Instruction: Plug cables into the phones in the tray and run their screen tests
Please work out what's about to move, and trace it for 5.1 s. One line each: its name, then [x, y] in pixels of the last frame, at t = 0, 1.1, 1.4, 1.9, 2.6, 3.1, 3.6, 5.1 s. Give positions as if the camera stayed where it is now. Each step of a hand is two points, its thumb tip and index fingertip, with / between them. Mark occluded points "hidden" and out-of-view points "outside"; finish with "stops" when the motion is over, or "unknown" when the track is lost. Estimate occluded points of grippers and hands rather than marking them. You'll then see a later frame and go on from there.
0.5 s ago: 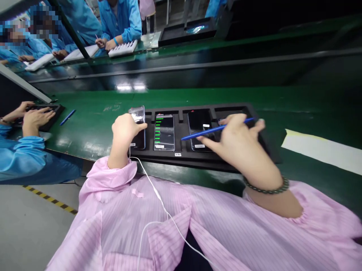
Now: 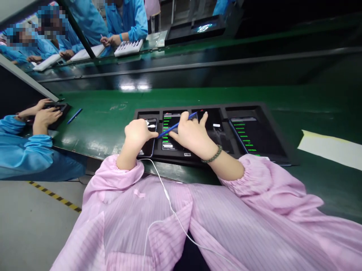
blue pen: [177, 125] [166, 115] [166, 117] [170, 107] [181, 115] [196, 110] hidden [188, 148]
bunch of white cables: [149, 160] [122, 157] [125, 160] [127, 163] [129, 164] [130, 163] [132, 164] [132, 167]
blue-edged smartphone: [171, 132] [169, 133] [170, 134] [174, 133] [176, 139] stops
left hand: [155, 134]/[144, 131] [119, 130]/[121, 137] [121, 131]/[122, 138] [128, 135]/[128, 138] [135, 140]/[138, 141] [138, 125]/[140, 125] [139, 133]/[143, 134] [136, 137]/[140, 138]
right hand: [170, 132]/[182, 117] [158, 127]/[171, 113] [162, 129]/[171, 112] [159, 124]/[177, 101] [163, 133]/[182, 111] [174, 123]/[198, 102] unknown

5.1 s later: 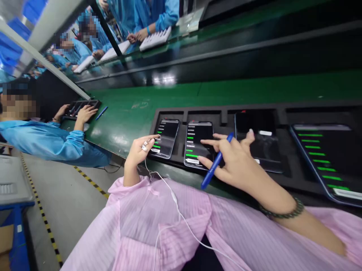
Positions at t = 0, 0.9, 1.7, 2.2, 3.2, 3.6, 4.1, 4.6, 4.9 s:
blue pen: [217, 160] [220, 165] [220, 167] hidden outside outside outside [284, 199] [190, 166]
bunch of white cables: [149, 170] [150, 171] [151, 171] [154, 172] [238, 202] [252, 207] [242, 211] [183, 189] [175, 186]
left hand: [155, 140]/[159, 141] [150, 144]/[143, 157] [153, 144]/[146, 156] [148, 160]/[143, 174] [253, 210]/[236, 211] [251, 206]/[259, 216] [227, 200]/[235, 205] [158, 163]/[156, 172] [156, 160]/[154, 168]
right hand: [200, 160]/[205, 151] [200, 164]/[213, 162] [201, 163]/[216, 163] outside outside outside outside [229, 184]/[250, 190] [177, 168]/[181, 158]

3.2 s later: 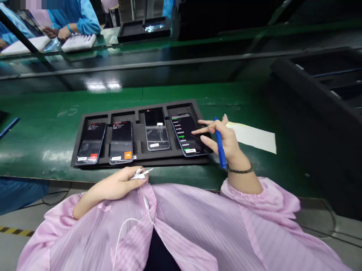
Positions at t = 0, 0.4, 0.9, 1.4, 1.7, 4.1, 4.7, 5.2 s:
blue pen: [219, 143] [222, 150] [230, 149] [156, 165] [110, 163] [119, 152] stops
bunch of white cables: [141, 178] [153, 178] [145, 184] [110, 186] [104, 186] hidden hidden [132, 187]
left hand: [147, 180]/[142, 185] [152, 177]/[157, 182] [135, 179]/[142, 181] [81, 171]/[87, 180] [78, 168]/[85, 177] unknown
right hand: [199, 136]/[212, 137] [199, 141]/[214, 141] [212, 141]/[223, 143] [136, 167]/[145, 166] [99, 169]/[103, 158] [111, 156]/[117, 142] stops

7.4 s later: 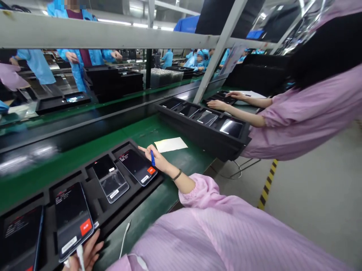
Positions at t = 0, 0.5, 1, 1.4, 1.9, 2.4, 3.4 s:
blue pen: [153, 157] [146, 162] [140, 173] [132, 160] [130, 161] [131, 160] [139, 162]
bunch of white cables: hidden hidden [130, 246] [138, 246] [146, 240] [146, 242] outside
blue-edged smartphone: [137, 166] [131, 169] [128, 177] [128, 177] [128, 177] [127, 178] [119, 191]
right hand: [144, 150]/[150, 152] [137, 155]/[145, 157] [133, 163]/[135, 161] [125, 156]/[127, 153] [124, 158]/[126, 155] [124, 158]/[126, 155] [129, 160]/[136, 155]

